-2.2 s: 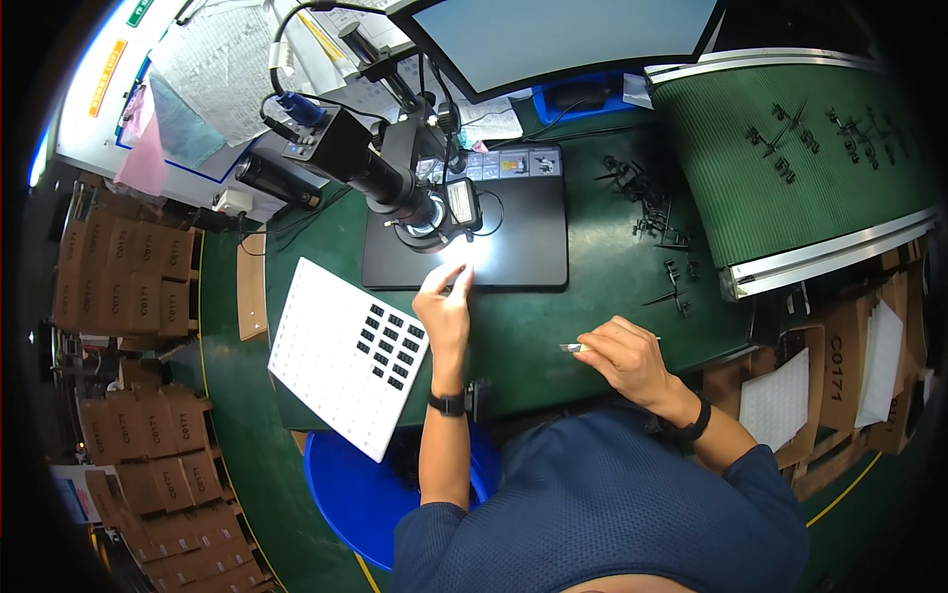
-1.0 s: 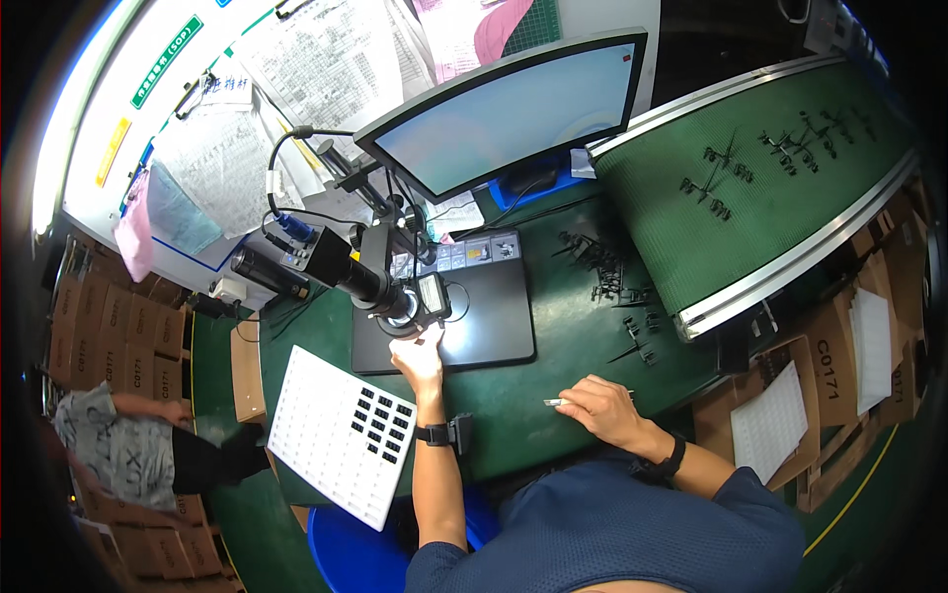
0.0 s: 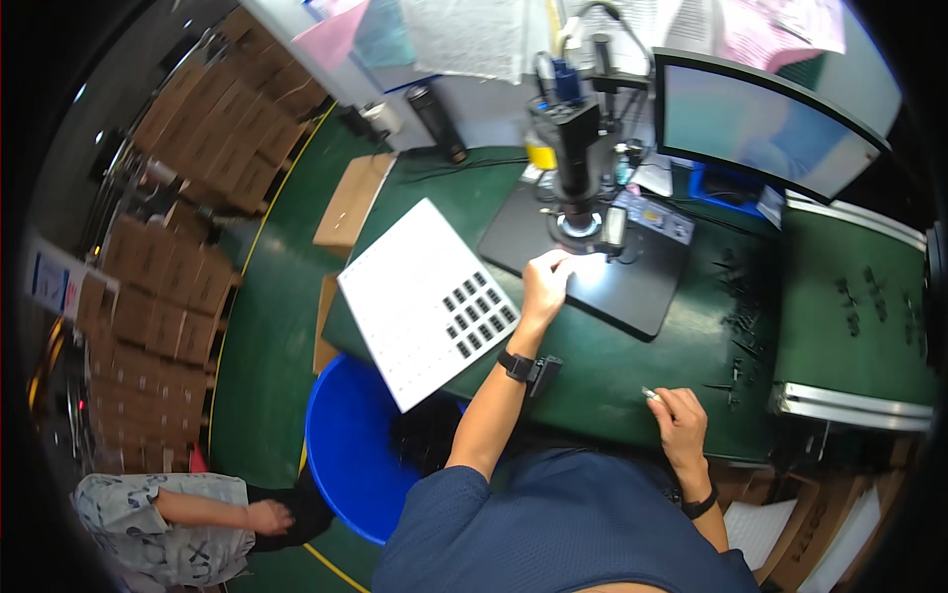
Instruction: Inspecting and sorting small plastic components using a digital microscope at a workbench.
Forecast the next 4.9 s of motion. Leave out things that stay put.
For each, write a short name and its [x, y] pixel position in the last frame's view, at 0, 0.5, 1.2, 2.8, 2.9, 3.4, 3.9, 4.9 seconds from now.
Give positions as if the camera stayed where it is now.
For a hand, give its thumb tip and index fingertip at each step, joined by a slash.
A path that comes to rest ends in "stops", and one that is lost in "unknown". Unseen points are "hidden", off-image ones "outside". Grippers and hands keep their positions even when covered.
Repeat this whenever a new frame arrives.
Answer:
white-handled craft knife: [653, 394] [648, 392] [651, 391] [649, 404] [656, 405] [650, 395] [658, 389] [624, 400]
black plastic sprue: [730, 387] [730, 387] [730, 387] [647, 374] [639, 370] [637, 366] [653, 363] [660, 363]
small black plastic component: [570, 258] [448, 323] [450, 328] hidden hidden hidden hidden hidden
small black plastic component: hidden hidden hidden [630, 364] [619, 359] [620, 357] [588, 343] [604, 393]
left hand: [570, 263]/[569, 260] [447, 324]/[443, 321] [452, 336]/[450, 328] [627, 360]/[630, 355] [614, 353]/[617, 345] [613, 356]/[616, 349] [578, 341]/[587, 338] [605, 403]/[611, 383]
right hand: [653, 400]/[658, 392] [650, 399]/[655, 389] [652, 398]/[657, 388] [654, 392]/[655, 379] [645, 387]/[661, 370] [636, 382]/[643, 378] [651, 381]/[662, 387] [625, 409]/[636, 395]

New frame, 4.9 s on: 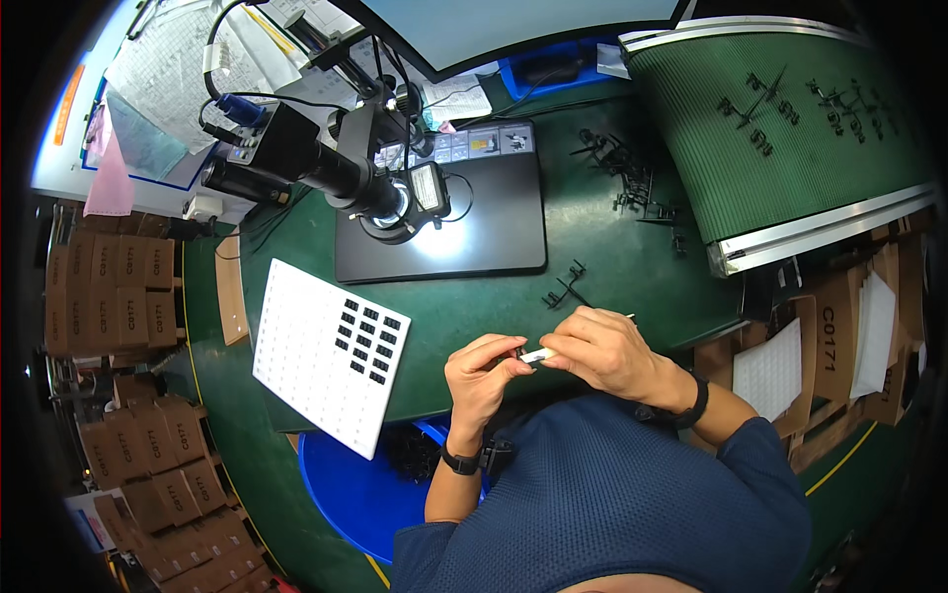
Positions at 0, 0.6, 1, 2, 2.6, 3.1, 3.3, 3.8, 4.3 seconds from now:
white-handled craft knife: [541, 354] [539, 357] [542, 352] [570, 326] [571, 322] [573, 323] [570, 323] [569, 324] [576, 305]
small black plastic component: [521, 353] [523, 353] [521, 356] [413, 243] [411, 236] [395, 301] [342, 359] [348, 364] hidden
left hand: [529, 361]/[523, 340] [528, 355]/[525, 339] [524, 357]/[521, 342] [432, 229]/[414, 234] [432, 223]/[417, 226] [413, 301]/[399, 289] [349, 354]/[345, 355] [363, 362]/[358, 356] [397, 339]/[391, 329]
right hand: [548, 362]/[551, 343] [548, 364]/[550, 345] [548, 356]/[553, 336] [576, 333]/[582, 318] [576, 332]/[582, 319] [577, 330]/[578, 315] [574, 329]/[575, 314] [573, 331]/[574, 317] [575, 309]/[582, 294]

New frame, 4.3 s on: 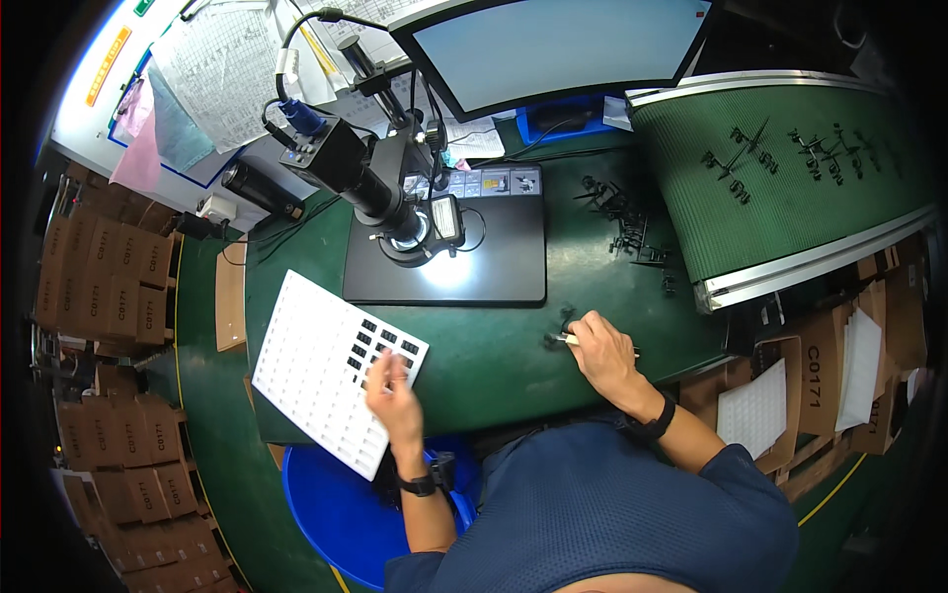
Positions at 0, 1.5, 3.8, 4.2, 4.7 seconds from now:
small black plastic component: hidden [509, 370] [423, 270] [419, 270] [439, 274]
left hand: [397, 361]/[392, 351] [516, 377]/[513, 359] [441, 258]/[427, 252] [439, 258]/[422, 256] [438, 279]/[438, 273]
right hand: [568, 343]/[575, 329] [552, 370]/[561, 343] [570, 363]/[577, 349] stops

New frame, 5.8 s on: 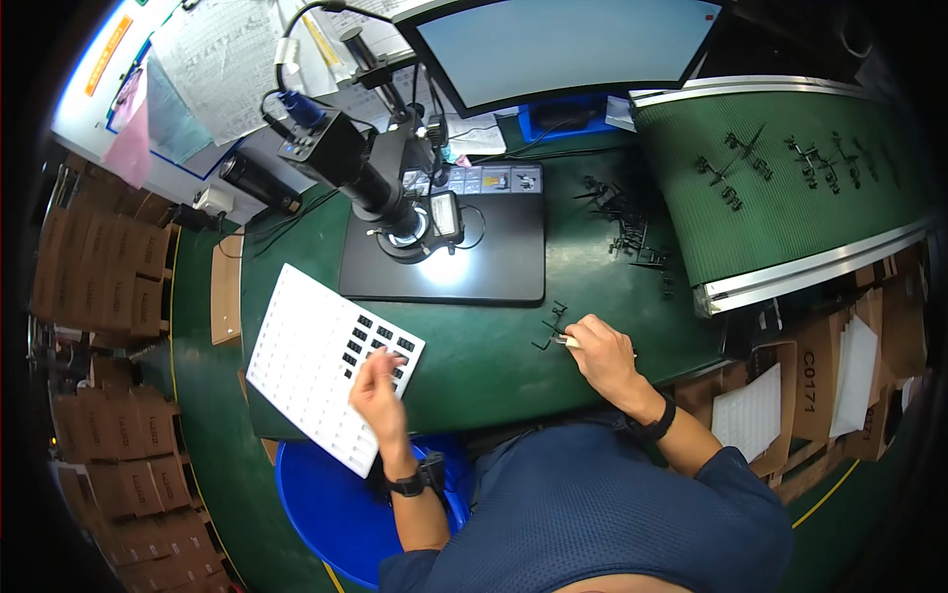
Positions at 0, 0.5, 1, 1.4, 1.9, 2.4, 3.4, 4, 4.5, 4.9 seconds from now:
white-handled craft knife: [569, 341] [554, 395] [510, 413] [549, 368] [530, 383] [528, 382] [549, 361] [574, 344] [566, 343] [564, 348]
black plastic sprue: [551, 328] [537, 378] hidden hidden hidden hidden hidden hidden hidden hidden
small black plastic component: hidden [525, 345] [504, 336] [500, 369] [511, 379] [511, 379] [485, 315] [421, 269] [411, 267] [411, 265]
left hand: [382, 357]/[388, 348] [514, 342]/[521, 338] [501, 344]/[502, 329] [506, 375]/[499, 357] [519, 386]/[513, 367] [520, 385]/[514, 368] [489, 326]/[486, 306] [441, 258]/[427, 253] [431, 257]/[420, 254] [428, 254]/[416, 253]
right hand: [567, 341]/[571, 333] [541, 384]/[544, 377] [480, 434]/[469, 398] [536, 379]/[544, 353] [538, 390]/[540, 372] [537, 389]/[541, 373] [553, 368]/[558, 350] [577, 350]/[581, 339] [568, 350]/[573, 338] [567, 355]/[571, 343]

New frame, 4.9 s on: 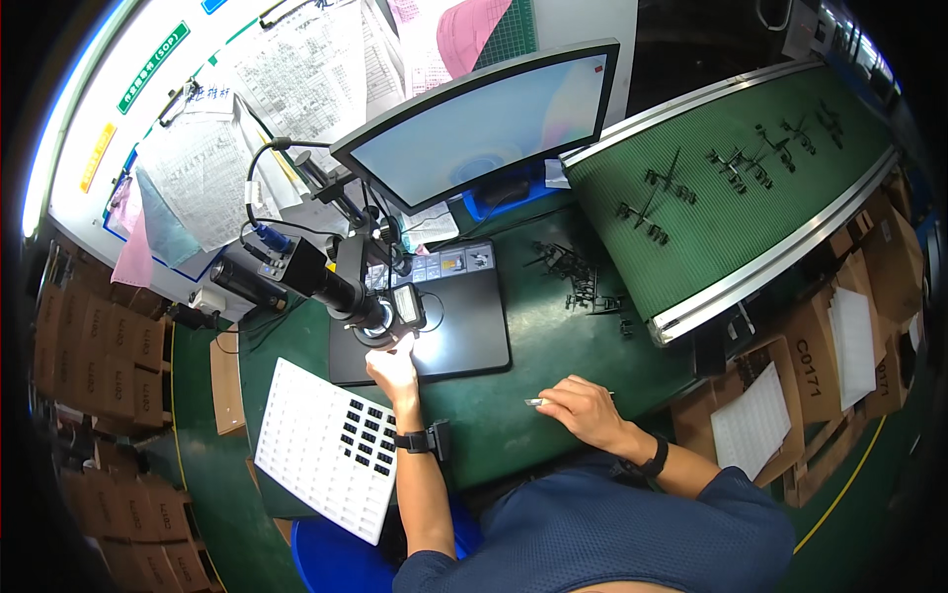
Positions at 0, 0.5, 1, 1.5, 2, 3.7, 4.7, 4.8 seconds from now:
white-handled craft knife: [539, 402] [537, 403] [542, 403] [536, 409] [650, 223] [553, 391] [512, 422] [512, 425]
black plastic sprue: [643, 219] [643, 219] [643, 219] [643, 219] [640, 222] [535, 368] stops
small black plastic component: [393, 348] [393, 346] [366, 417] [351, 447] hidden hidden hidden hidden
small black plastic component: hidden hidden hidden hidden hidden [468, 396] [489, 426] [491, 426]
left hand: [406, 336]/[396, 337] [411, 333]/[403, 339] [372, 422]/[366, 415] [350, 449]/[348, 449] [346, 451]/[321, 449] [462, 399]/[467, 390] [495, 431]/[489, 414] [498, 431]/[491, 414]
right hand: [542, 408]/[545, 397] [542, 409]/[544, 398] [545, 407]/[544, 397] [540, 415]/[541, 401] [664, 216]/[657, 208] [546, 387]/[557, 386] [519, 429]/[522, 412] [519, 432]/[519, 414]

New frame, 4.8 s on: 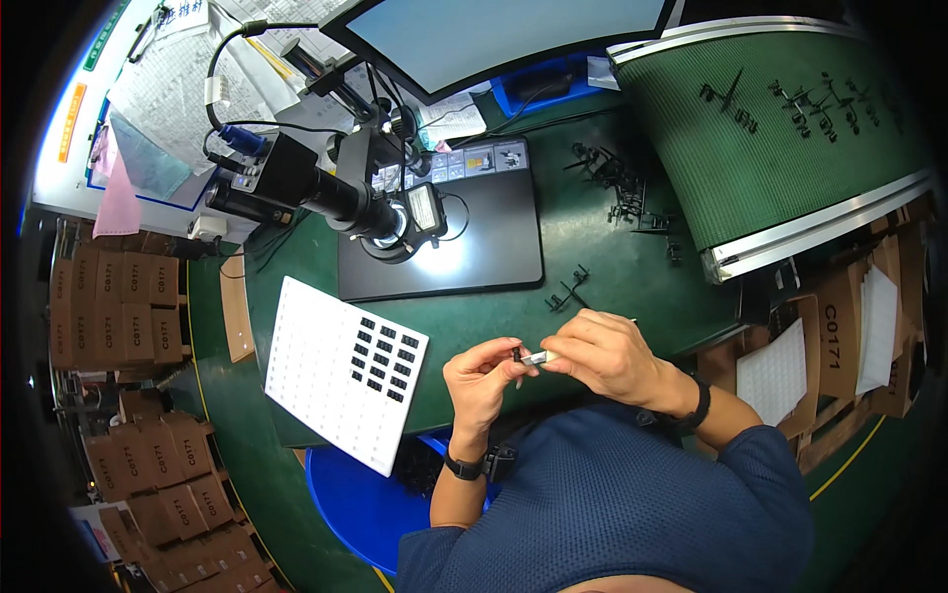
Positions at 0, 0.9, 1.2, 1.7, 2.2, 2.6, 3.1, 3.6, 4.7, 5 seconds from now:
white-handled craft knife: [542, 357] [537, 365] [535, 364] [541, 351] [559, 338] [586, 328] [583, 323] [584, 323] [571, 332] [582, 331]
small black plastic component: [517, 354] [521, 359] [520, 360] [512, 358] [427, 265] [414, 261] [409, 260] [410, 258] [359, 371] [363, 368]
left hand: [525, 360]/[519, 340] [524, 359]/[520, 344] [523, 360]/[518, 347] [516, 358]/[512, 345] [428, 271]/[422, 262] [435, 246]/[422, 243] [429, 244]/[413, 241] [431, 241]/[417, 237] [357, 375]/[354, 372] [358, 372]/[353, 366]
right hand: [550, 365]/[551, 345] [549, 373]/[549, 351] [545, 372]/[547, 352] [547, 361]/[550, 338] [566, 347]/[570, 332] [590, 337]/[594, 322] [587, 332]/[591, 319] [589, 331]/[592, 318] [578, 339]/[576, 323] [588, 338]/[587, 323]

